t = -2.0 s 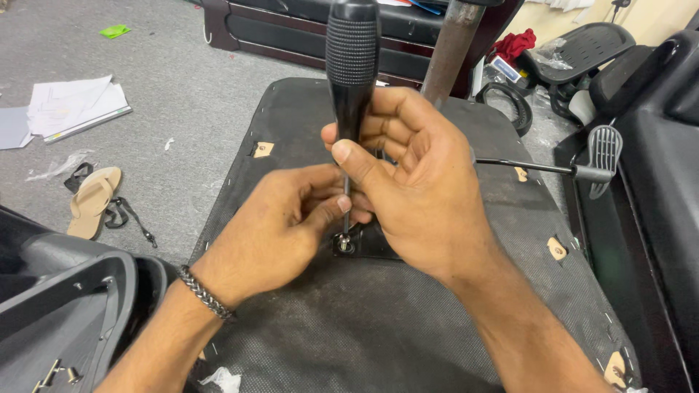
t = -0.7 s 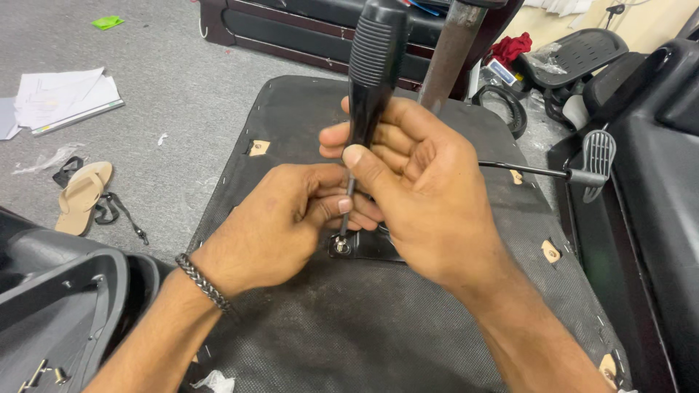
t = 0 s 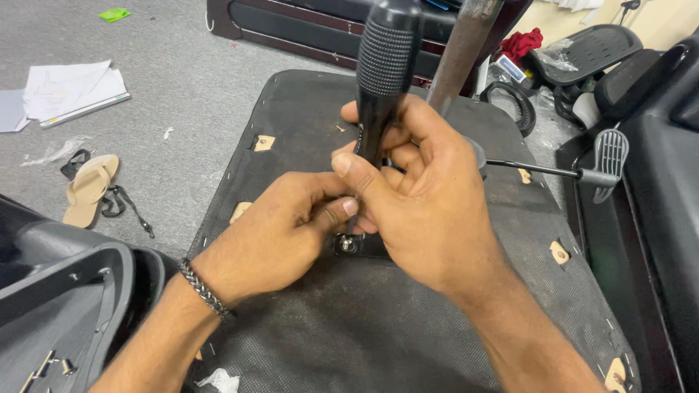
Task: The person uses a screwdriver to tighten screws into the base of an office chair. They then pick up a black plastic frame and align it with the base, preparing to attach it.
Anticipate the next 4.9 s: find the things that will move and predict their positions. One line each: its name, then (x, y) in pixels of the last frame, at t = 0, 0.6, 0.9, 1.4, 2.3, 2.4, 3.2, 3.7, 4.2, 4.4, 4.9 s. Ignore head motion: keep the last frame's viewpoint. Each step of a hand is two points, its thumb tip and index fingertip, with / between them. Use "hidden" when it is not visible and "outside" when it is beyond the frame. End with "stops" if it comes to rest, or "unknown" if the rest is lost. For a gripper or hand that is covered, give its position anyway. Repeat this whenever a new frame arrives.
black-handled screwdriver: (379, 104) (360, 95) (382, 116) (369, 101) (352, 99) (358, 99) (359, 100) (373, 106) (380, 108) (384, 110) (377, 105)
left hand: (352, 204)/(369, 209) (351, 204)/(377, 208) (355, 217)/(356, 207) (347, 204)/(361, 197) (362, 201)/(358, 180) (359, 199)/(362, 179) (353, 197)/(369, 195) (345, 205)/(348, 210) (361, 196)/(366, 165) (372, 200)/(363, 164) (364, 167)/(388, 174)
right hand: (343, 159)/(349, 118) (351, 150)/(342, 122) (323, 166)/(351, 129) (340, 153)/(358, 120) (338, 150)/(354, 126) (338, 148)/(355, 124) (354, 151)/(335, 124) (331, 164)/(341, 145) (338, 157)/(357, 118) (337, 156)/(361, 113) (373, 141)/(347, 117)

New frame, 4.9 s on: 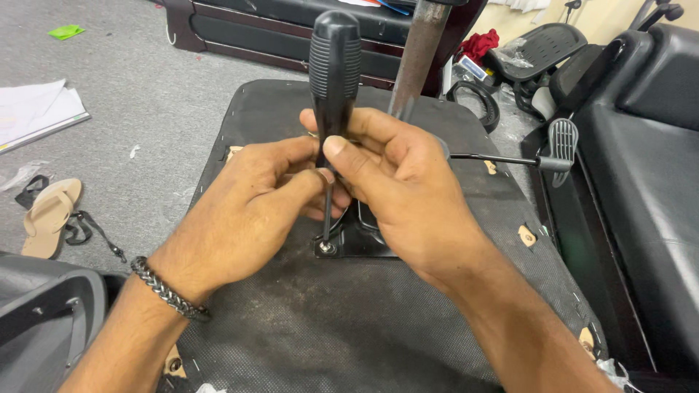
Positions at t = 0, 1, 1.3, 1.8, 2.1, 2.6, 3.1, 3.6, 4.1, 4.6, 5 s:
black-handled screwdriver: (333, 109) (326, 108) (351, 110) (347, 107) (344, 108) (346, 106) (344, 111) (346, 111) (332, 113) (335, 110) (346, 113)
left hand: (326, 170)/(351, 175) (354, 172)/(330, 163) (348, 167)/(333, 162) (342, 167)/(329, 148) (347, 166)/(328, 152) (347, 169)/(336, 146) (343, 179)/(329, 150) (339, 180)/(322, 142) (340, 186)/(324, 164) (322, 211)/(331, 192) (336, 228)/(331, 209)
right hand: (330, 143)/(306, 123) (318, 130)/(324, 90) (316, 128)/(319, 100) (340, 120)/(342, 83) (332, 123)/(338, 81) (330, 132)/(348, 84) (342, 146)/(321, 124) (333, 152)/(310, 132) (316, 158)/(333, 141) (312, 169)/(310, 152) (314, 169)/(318, 146)

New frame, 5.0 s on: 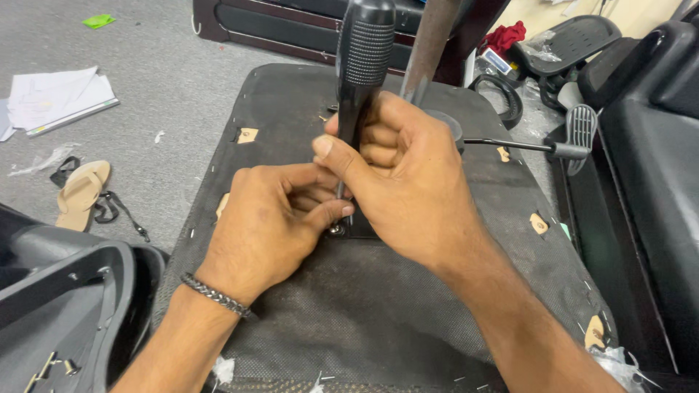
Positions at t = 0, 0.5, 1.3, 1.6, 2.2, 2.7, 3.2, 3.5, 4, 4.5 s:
black-handled screwdriver: (358, 92) (343, 104) (332, 103) (339, 102) (345, 95) (350, 86) (347, 100) (352, 101) (346, 100) (351, 103)
left hand: (346, 207)/(341, 189) (347, 210)/(336, 196) (333, 213)/(338, 200) (338, 210)/(344, 198) (340, 206)/(351, 213) (350, 200)/(333, 195) (337, 203)/(331, 205) (338, 207)/(337, 196) (348, 206)/(345, 195) (341, 212)/(343, 195)
right hand: (326, 146)/(330, 124) (332, 141)/(328, 118) (322, 160)/(308, 130) (318, 159)/(323, 128) (346, 137)/(318, 116) (338, 137)/(323, 116) (326, 144)/(330, 119) (330, 147)/(342, 136) (345, 147)/(312, 131) (328, 155)/(324, 140)

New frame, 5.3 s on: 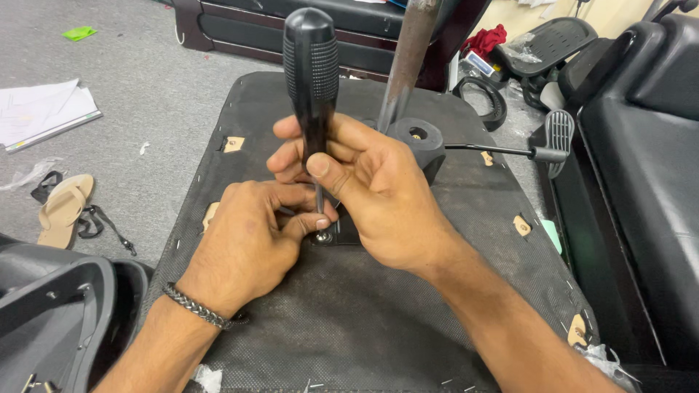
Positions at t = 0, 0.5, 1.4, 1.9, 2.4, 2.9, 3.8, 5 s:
black-handled screwdriver: (313, 109) (324, 118) (346, 168) (311, 199) (254, 188) (232, 192) (7, 280) (45, 323)
left hand: (327, 218)/(324, 213) (321, 222)/(327, 213) (321, 228)/(308, 221) (297, 229)/(296, 226) (227, 216)/(229, 214) (188, 227)/(178, 217) outside outside/(10, 390)
right hand: (309, 162)/(286, 130) (306, 168)/(302, 142) (343, 202)/(338, 175) (315, 219)/(316, 198) (264, 201)/(265, 177) (239, 207)/(246, 184) (20, 287)/outside (57, 331)/(96, 308)

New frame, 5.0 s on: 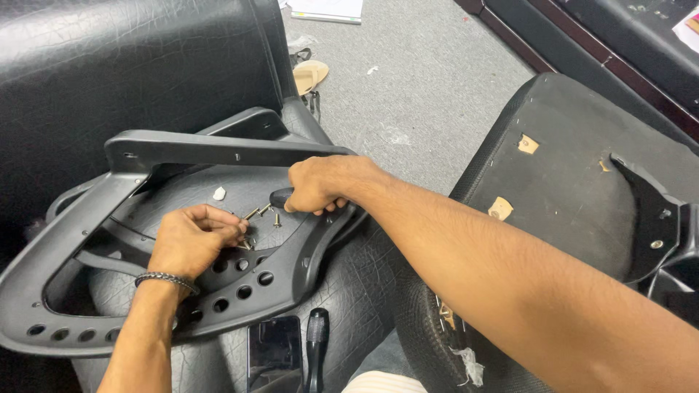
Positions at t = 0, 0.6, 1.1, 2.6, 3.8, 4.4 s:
left hand: (236, 227)/(238, 224) (207, 230)/(205, 230) (222, 246)/(210, 234) (248, 247)/(243, 238) (240, 213)/(252, 212) (257, 220)/(259, 207)
right hand: (291, 210)/(322, 211) (288, 213)/(309, 206) (289, 217)/(308, 210) (286, 217)/(309, 209) (287, 217)/(312, 212) (287, 217)/(318, 214)

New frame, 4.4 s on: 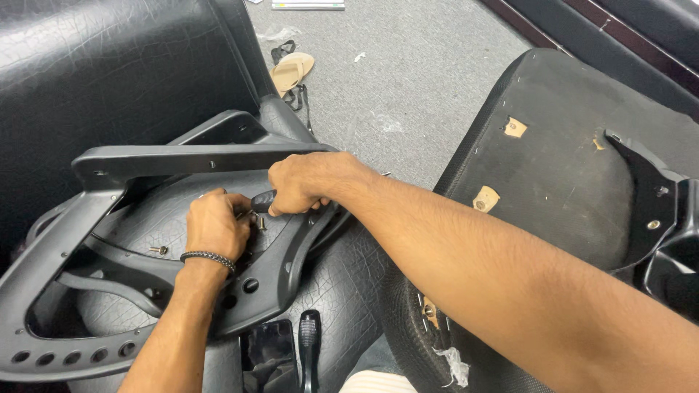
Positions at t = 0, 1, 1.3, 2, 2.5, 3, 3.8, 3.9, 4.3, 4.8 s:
long brass-colored screw: (236, 220) (236, 220) (236, 220) (236, 220) (236, 220) (236, 220) (236, 220) (237, 218) (218, 211) (202, 215)
left hand: (247, 217)/(248, 204) (200, 202)/(199, 212) (161, 216)/(179, 214) (222, 238)/(202, 237) (211, 232)/(195, 238) (209, 231)/(197, 236) (231, 221)/(224, 217) (232, 225)/(225, 217) (215, 214)/(209, 225) (223, 214)/(223, 224)

